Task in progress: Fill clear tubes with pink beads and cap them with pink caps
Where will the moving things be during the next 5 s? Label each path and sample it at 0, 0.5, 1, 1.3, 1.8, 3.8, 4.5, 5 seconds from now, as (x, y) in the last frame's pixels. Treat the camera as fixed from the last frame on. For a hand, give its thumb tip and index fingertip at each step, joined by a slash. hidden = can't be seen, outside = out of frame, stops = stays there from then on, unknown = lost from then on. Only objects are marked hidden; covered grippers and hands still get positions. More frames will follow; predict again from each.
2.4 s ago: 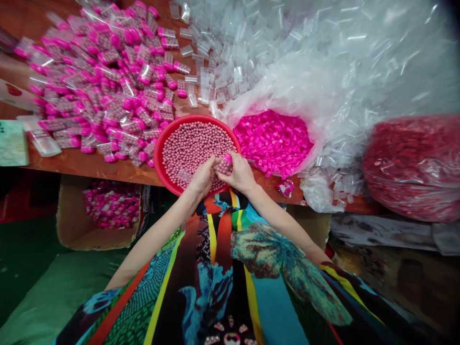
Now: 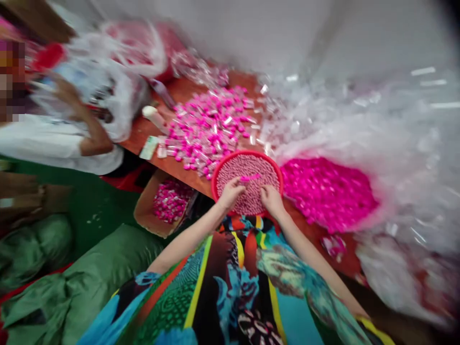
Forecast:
clear plastic tube: (241, 187) (248, 189) (250, 193) (246, 191) (250, 192) (251, 193) (252, 196) hidden
pink plastic cap: (246, 179) (250, 181) (254, 186) (250, 183) (253, 185) (255, 187) (254, 190) (247, 189)
left hand: (254, 185)/(254, 184) (246, 176)/(252, 184) (250, 180)/(257, 187) (243, 177)/(251, 184) (249, 184)/(255, 188) unknown
right hand: (255, 195)/(257, 191) (262, 194)/(259, 194) (262, 181)/(262, 179) (265, 184)/(264, 181) (262, 187)/(259, 177) (252, 198)/(251, 178) (248, 202)/(251, 189) (242, 201)/(245, 188)

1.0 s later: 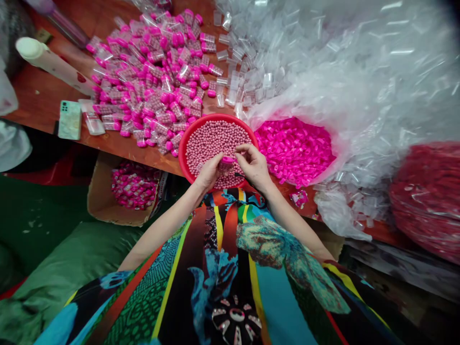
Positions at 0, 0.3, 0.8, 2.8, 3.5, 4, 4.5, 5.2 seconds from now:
clear plastic tube: (201, 169) (201, 169) (201, 169) (201, 169) (201, 169) (201, 169) (210, 162) hidden
right hand: (236, 153)/(235, 150) (239, 156)/(238, 152) (236, 159)/(232, 148) (227, 173)/(222, 150) (222, 178)/(224, 162) (216, 177)/(217, 162) (213, 165)/(210, 164) (225, 162)/(227, 166)

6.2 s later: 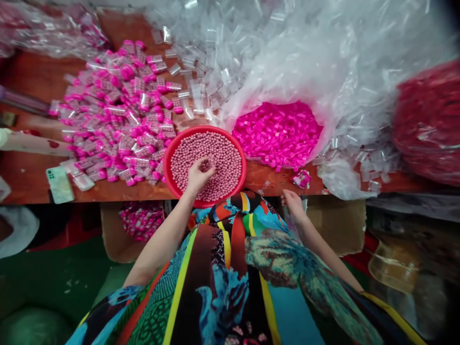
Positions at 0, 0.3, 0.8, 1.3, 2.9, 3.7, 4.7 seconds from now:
clear plastic tube: (206, 166) (202, 165) (216, 164) (214, 164) (259, 169) (264, 171) (259, 177)
left hand: (216, 169)/(210, 162) (216, 167)/(206, 160) (215, 164)/(215, 155) (207, 150)/(214, 158) (260, 169)/(259, 163) (266, 167)/(266, 163) (261, 171)/(262, 169)
right hand: (281, 187)/(280, 191) (249, 162)/(245, 160) (226, 157)/(222, 155) (254, 148)/(250, 147) (282, 160)/(279, 160) (272, 166)/(265, 160) (268, 174)/(259, 169)

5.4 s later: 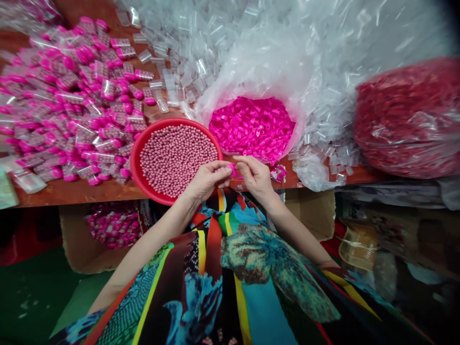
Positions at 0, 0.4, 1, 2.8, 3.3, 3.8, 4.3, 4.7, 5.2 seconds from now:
pink plastic cap: (232, 170) (238, 180) (216, 155) hidden hidden hidden hidden hidden hidden
clear plastic tube: hidden hidden hidden hidden hidden (181, 152) (181, 164) (194, 160) (188, 165)
clear plastic tube: hidden hidden hidden hidden hidden (169, 157) (173, 181) stops
clear plastic tube: hidden hidden hidden hidden hidden (167, 190) (167, 180) (167, 173) (173, 177)
left hand: (234, 169)/(233, 167) (241, 178)/(236, 179) (219, 159)/(217, 158) (169, 86)/(164, 84) (163, 78)/(170, 76) (169, 162)/(173, 154) (164, 170)/(168, 162) (164, 176)/(165, 169) (175, 179)/(175, 163)

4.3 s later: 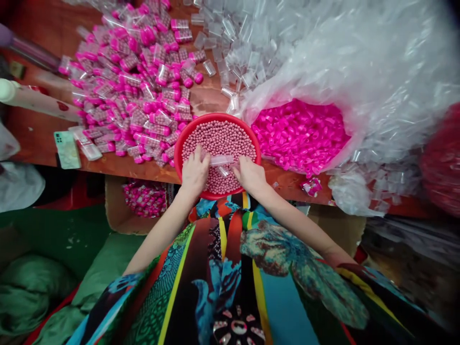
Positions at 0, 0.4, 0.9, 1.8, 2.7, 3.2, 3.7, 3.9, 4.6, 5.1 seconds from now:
clear plastic tube: (221, 160) (236, 159) (227, 162) (224, 163) (231, 152) (222, 149) (226, 154) (227, 156) (229, 156) (231, 161)
clear plastic tube: (205, 173) (206, 166) (211, 171) (198, 160) stops
left hand: (206, 164)/(209, 156) (204, 169)/(205, 162) (213, 173)/(215, 158) (226, 157)/(219, 156) (231, 155)/(233, 153) (228, 153)/(225, 148) (238, 140)/(236, 143) (235, 144)/(233, 148) (236, 163)/(235, 155) (231, 161)/(233, 158)
right hand: (233, 166)/(237, 164) (245, 166)/(246, 162) (234, 169)/(232, 162) (228, 178)/(224, 175) (272, 183)/(267, 181) (245, 168)/(237, 167) (248, 181)/(242, 183) (247, 182)/(241, 183) (238, 157)/(231, 155) (235, 166)/(232, 165)

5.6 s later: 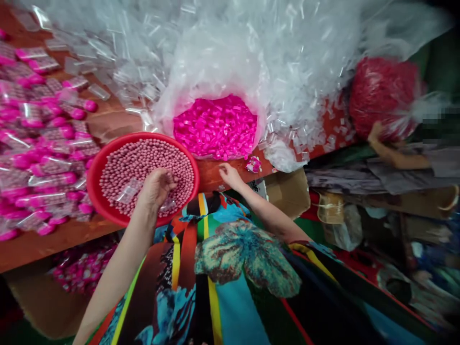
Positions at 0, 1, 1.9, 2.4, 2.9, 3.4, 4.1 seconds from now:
clear plastic tube: (171, 180) (162, 176) (151, 183) (169, 194) (164, 204) (167, 189) hidden
pink plastic cap: hidden hidden (151, 172) (177, 189) (173, 202) (169, 180) (140, 174)
left hand: (169, 171)/(169, 175) (160, 166)/(161, 167) (152, 174)/(158, 172) (175, 188)/(180, 190) (172, 197)/(175, 200) (165, 182)/(170, 182) (140, 169)/(145, 177)

